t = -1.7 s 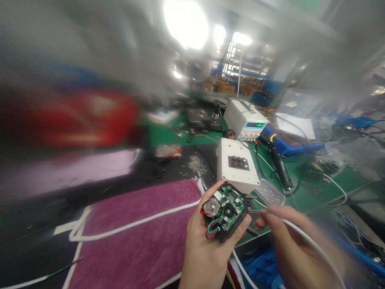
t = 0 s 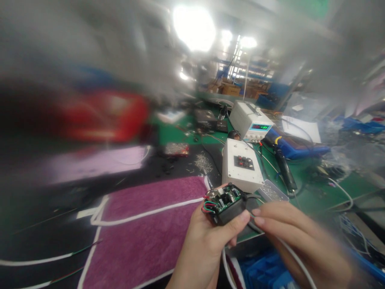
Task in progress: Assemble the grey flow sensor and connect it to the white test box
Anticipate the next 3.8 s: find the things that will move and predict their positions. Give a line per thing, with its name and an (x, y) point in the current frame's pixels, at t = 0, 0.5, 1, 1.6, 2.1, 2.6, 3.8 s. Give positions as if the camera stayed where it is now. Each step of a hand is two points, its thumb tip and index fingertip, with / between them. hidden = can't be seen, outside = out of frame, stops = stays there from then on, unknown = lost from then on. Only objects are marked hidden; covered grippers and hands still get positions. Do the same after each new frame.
grey flow sensor with exposed circuit board: (224, 204) (226, 199) (254, 187) (259, 184) (258, 185) (256, 186) (252, 184)
light grey sensor cable: (297, 260) (292, 248) (281, 188) (273, 179) (272, 178) (272, 178) (267, 175)
left hand: (251, 210)/(238, 220) (252, 205)/(241, 213) (255, 195)/(256, 172) (255, 185)/(256, 173) (256, 186)/(255, 173) (248, 184)/(254, 173) (245, 182)/(250, 172)
right hand: (269, 226)/(255, 227) (271, 223)/(260, 217) (260, 155)/(260, 156) (256, 155)/(255, 155) (255, 155)/(254, 155) (253, 155)/(252, 155) (246, 153)/(247, 154)

